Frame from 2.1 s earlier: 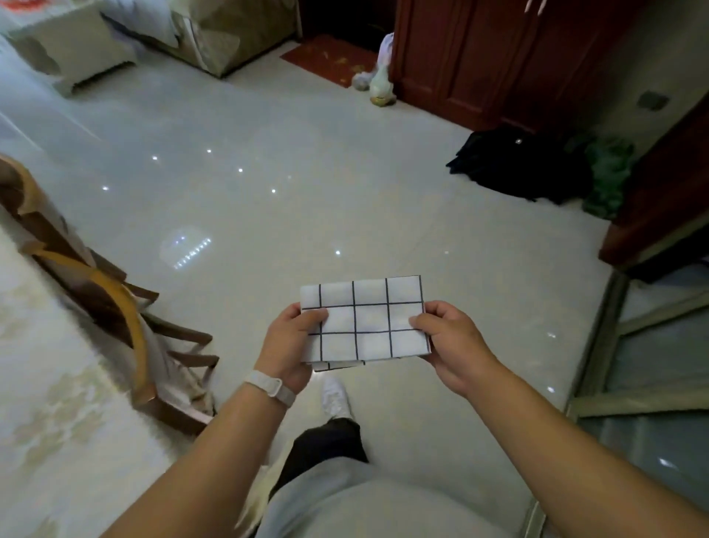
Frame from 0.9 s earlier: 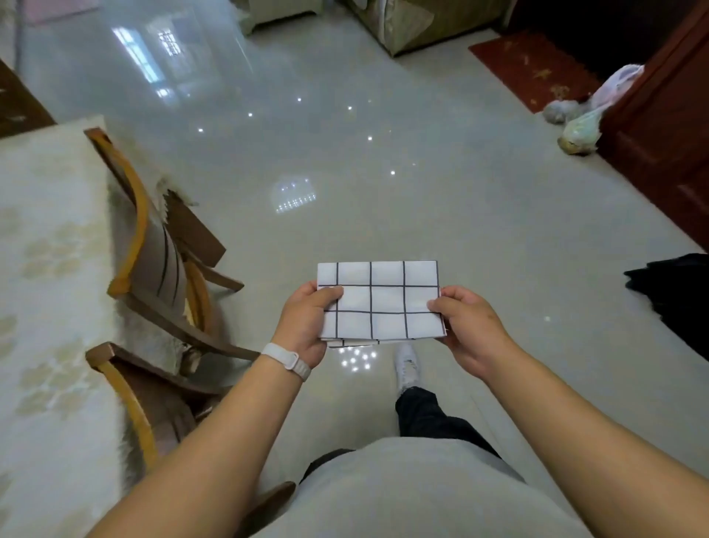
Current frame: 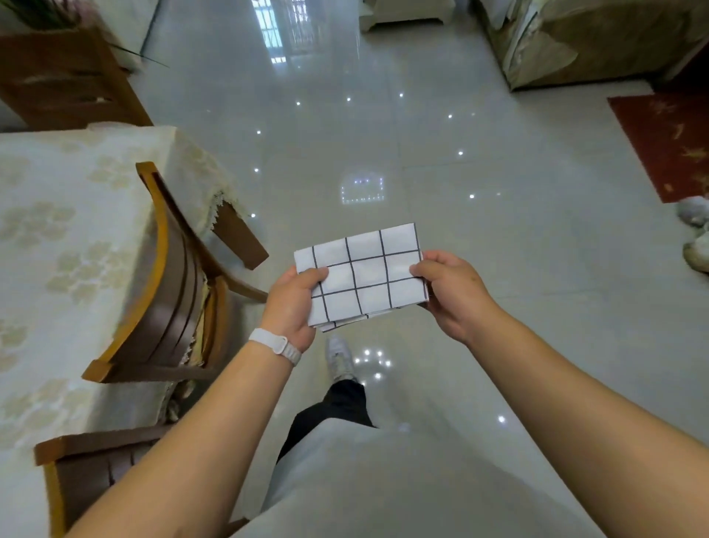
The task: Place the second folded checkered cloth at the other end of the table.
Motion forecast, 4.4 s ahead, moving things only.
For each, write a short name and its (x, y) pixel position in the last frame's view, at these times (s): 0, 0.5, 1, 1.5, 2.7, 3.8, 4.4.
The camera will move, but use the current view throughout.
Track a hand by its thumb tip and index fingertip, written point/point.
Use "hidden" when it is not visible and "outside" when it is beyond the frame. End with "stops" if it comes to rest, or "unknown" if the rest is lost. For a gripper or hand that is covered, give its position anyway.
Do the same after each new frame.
folded white checkered cloth: (361, 276) (301, 154) (290, 89) (296, 15) outside outside outside
left hand: (326, 275)/(329, 261) (272, 150)/(275, 146) (259, 85)/(261, 88) (270, 15)/(268, 16) outside outside outside
right hand: (412, 272)/(408, 262) (340, 148)/(337, 139) (322, 81)/(320, 74) (327, 5)/outside outside outside outside

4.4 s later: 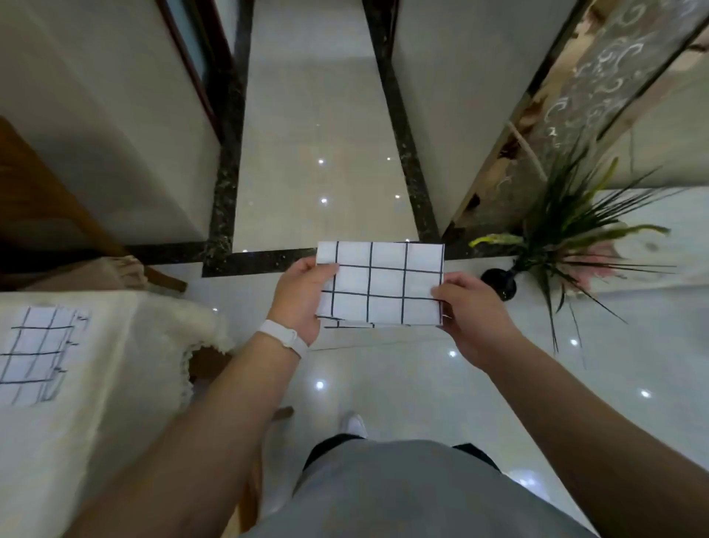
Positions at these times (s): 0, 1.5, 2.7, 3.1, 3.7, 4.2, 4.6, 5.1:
folded white checkered cloth: (380, 284) (106, 257) (28, 350) (40, 353) stops
left hand: (338, 270)/(333, 264) (59, 282)/(48, 285) outside (1, 403)/outside outside outside (68, 347)/(46, 364) (138, 388)/(133, 412)
right hand: (430, 293)/(429, 287) (135, 219)/(127, 222) (47, 305)/(38, 301) (53, 307)/(60, 309) outside outside (49, 306)/(31, 325) (100, 342)/(87, 362)

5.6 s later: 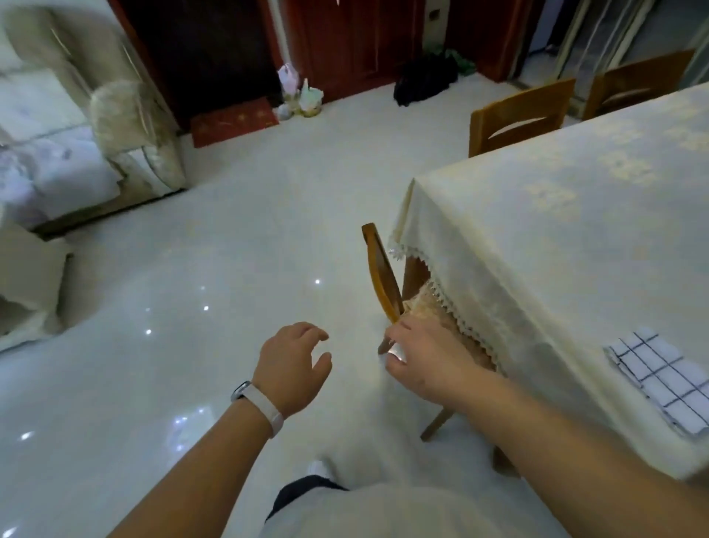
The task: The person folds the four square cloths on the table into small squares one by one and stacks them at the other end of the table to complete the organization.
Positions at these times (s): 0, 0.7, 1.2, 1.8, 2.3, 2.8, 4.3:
left hand: (328, 352)/(324, 339) (185, 321)/(185, 308) (207, 247)/(207, 239) (260, 149)/(261, 148) (265, 101)/(269, 99) (300, 73)/(306, 72) (473, 28)/(480, 30)
right hand: (383, 348)/(380, 336) (233, 303)/(241, 291) (252, 228)/(258, 225) (292, 147)/(297, 148) (288, 100)/(295, 101) (316, 77)/(325, 79) (480, 29)/(489, 35)

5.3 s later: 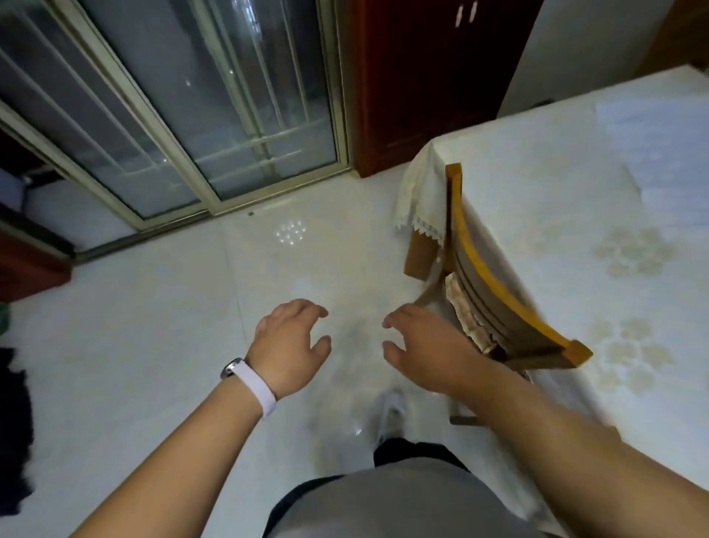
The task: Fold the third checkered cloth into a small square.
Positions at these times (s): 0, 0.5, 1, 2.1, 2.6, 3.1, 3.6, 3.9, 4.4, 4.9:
left hand: (327, 338)/(324, 314) (360, 218)/(358, 205) (326, 117)/(327, 115) (414, 7)/(415, 17) (456, 8)/(461, 16) outside outside/(568, 4) (584, 10)/(598, 18) (636, 44)/(646, 56) (641, 77)/(653, 93)
right hand: (384, 342)/(384, 324) (398, 222)/(399, 214) (360, 142)/(368, 144) (431, 32)/(439, 35) (474, 23)/(483, 32) outside/(528, 8) (544, 25)/(553, 37) (573, 46)/(580, 60) (602, 88)/(610, 98) (590, 103)/(598, 107)

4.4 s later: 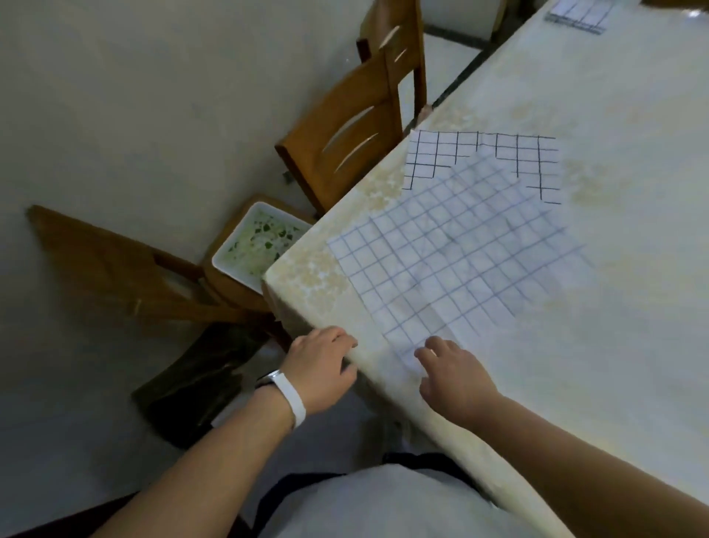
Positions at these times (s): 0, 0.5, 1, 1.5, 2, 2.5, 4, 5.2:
white checkered cloth with pale reverse side: (460, 261) (460, 261) (447, 255) (449, 251) (452, 257) (428, 274) (451, 274) (450, 261)
left hand: (355, 362)/(358, 338) (384, 333)/(391, 311) (364, 301)/(384, 293) (369, 300)/(367, 296) (349, 287)/(353, 287) (338, 311)/(332, 311) (457, 194)/(444, 197) (422, 275)/(450, 259)
right hand: (429, 383)/(422, 363) (432, 387)/(427, 372) (405, 370)/(412, 361) (378, 347)/(396, 340) (405, 377)/(405, 365) (411, 379)/(414, 388) (536, 246)/(534, 245) (468, 306)/(480, 289)

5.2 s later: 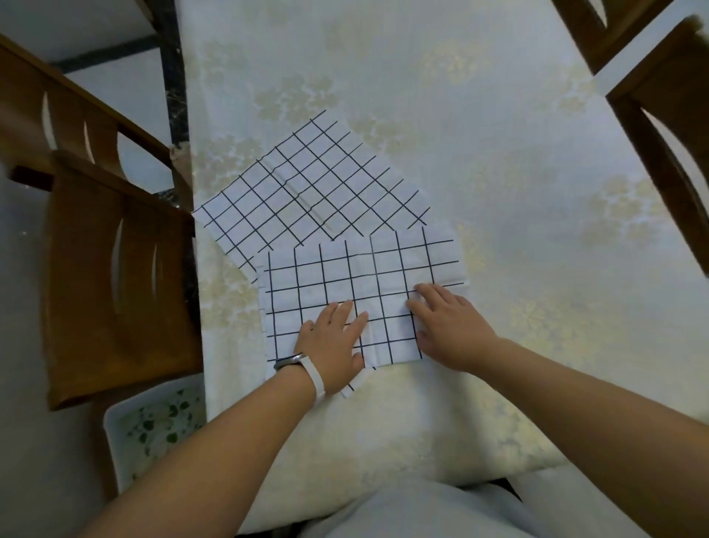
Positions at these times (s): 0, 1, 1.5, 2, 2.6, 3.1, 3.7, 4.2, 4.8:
white checkered cloth with pale reverse side: (361, 300) (381, 323) (377, 322) (384, 326) (406, 348) (364, 364) (358, 353) (353, 355) (356, 365)
left hand: (362, 351)/(365, 308) (453, 270)/(472, 261) (450, 276)/(460, 272) (457, 292)/(477, 290) (476, 276)/(477, 276) (352, 310)/(364, 307) (278, 342)/(290, 339) (327, 346)/(339, 331) (377, 300)/(391, 294)
right hand: (424, 336)/(413, 307) (471, 341)/(477, 319) (471, 328)/(476, 307) (479, 338)/(479, 337) (528, 344)/(533, 355) (389, 398)/(398, 404) (318, 412)/(314, 397) (345, 385)/(351, 377) (410, 386)/(407, 369)

